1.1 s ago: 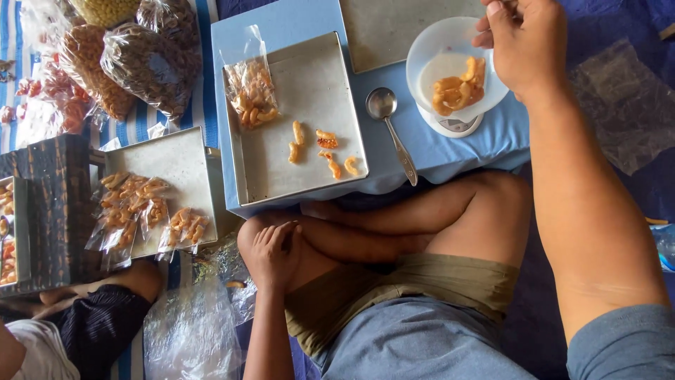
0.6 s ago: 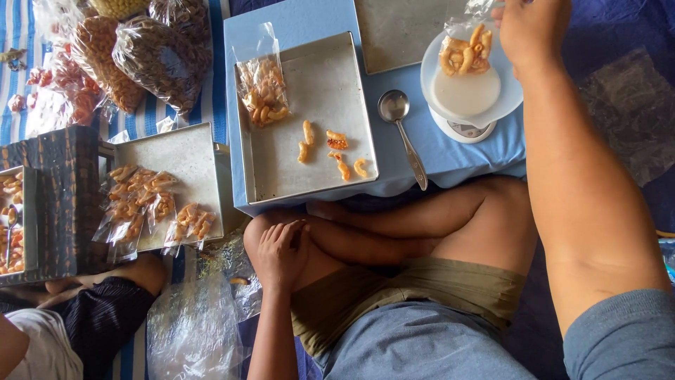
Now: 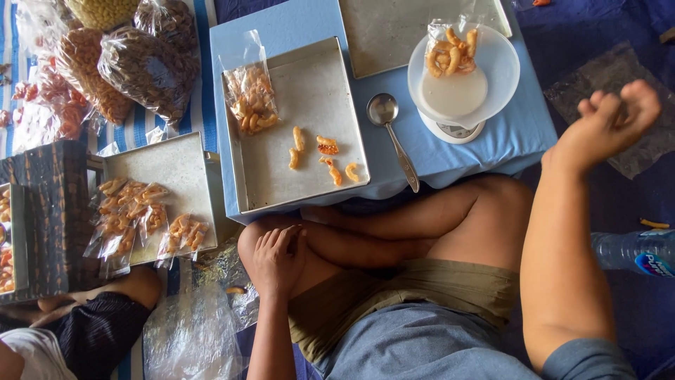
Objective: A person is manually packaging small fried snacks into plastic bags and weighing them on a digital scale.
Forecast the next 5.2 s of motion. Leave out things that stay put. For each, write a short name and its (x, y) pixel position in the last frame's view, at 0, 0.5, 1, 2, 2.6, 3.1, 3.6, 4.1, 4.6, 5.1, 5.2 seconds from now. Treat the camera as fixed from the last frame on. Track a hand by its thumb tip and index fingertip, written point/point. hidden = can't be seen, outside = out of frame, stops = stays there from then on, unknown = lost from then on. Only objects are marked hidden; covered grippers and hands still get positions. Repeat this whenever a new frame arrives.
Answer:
small clear bag of fried snacks: (451, 53) (451, 53) (451, 53) (452, 59) (375, 102) (298, 195) (297, 193) (294, 195) (291, 198) (335, 206) (338, 203)
single fried snack piece: hidden hidden hidden hidden hidden hidden hidden hidden (291, 177) (329, 178) (332, 173)
left hand: (301, 231)/(300, 228) (301, 229)/(301, 227) (300, 229)/(299, 227) (301, 234)/(299, 230) (308, 228)/(303, 218) (310, 196)/(288, 172) (301, 195)/(292, 189) (290, 191)/(285, 183) (292, 189)/(291, 187) (335, 195)/(333, 195) (340, 192)/(339, 193)
right hand: (610, 106)/(631, 87) (545, 169)/(556, 155) (577, 162)/(584, 150) (462, 41)/(464, 34) (398, 94)/(400, 86) (312, 190)/(300, 170) (310, 201)/(305, 186) (300, 197)/(308, 195) (292, 190)/(303, 192) (332, 187)/(340, 200) (339, 182)/(346, 198)

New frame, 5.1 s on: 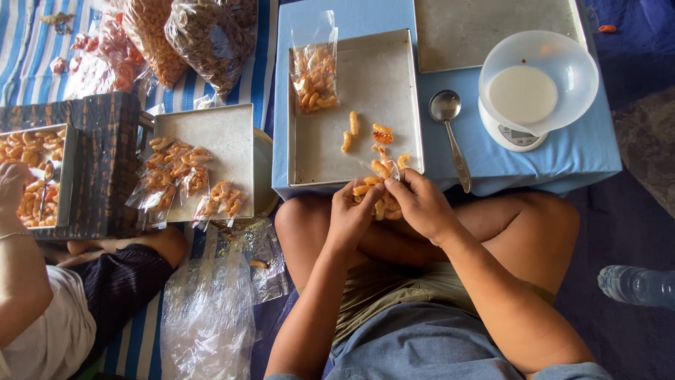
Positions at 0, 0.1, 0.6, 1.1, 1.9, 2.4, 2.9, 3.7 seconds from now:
small clear bag of fried snacks: (379, 196) (382, 194) (387, 194) (362, 189) (401, 95) (550, 74) (540, 79) (540, 79)
single fried snack piece: (380, 168) (384, 164) (399, 146) stops
left hand: (385, 184)/(382, 185) (391, 183)/(388, 183) (392, 181)/(391, 177) (350, 181)/(349, 171) (326, 213)/(325, 208) (344, 210)/(344, 211) (350, 211)/(350, 211) (352, 226)/(352, 227)
right hand: (385, 176)/(388, 190) (392, 173)/(395, 190) (393, 175)/(395, 170) (367, 168)/(363, 160) (439, 67)/(438, 67) (605, 54)/(621, 35) (619, 202)/(636, 189) (592, 212)/(612, 199)

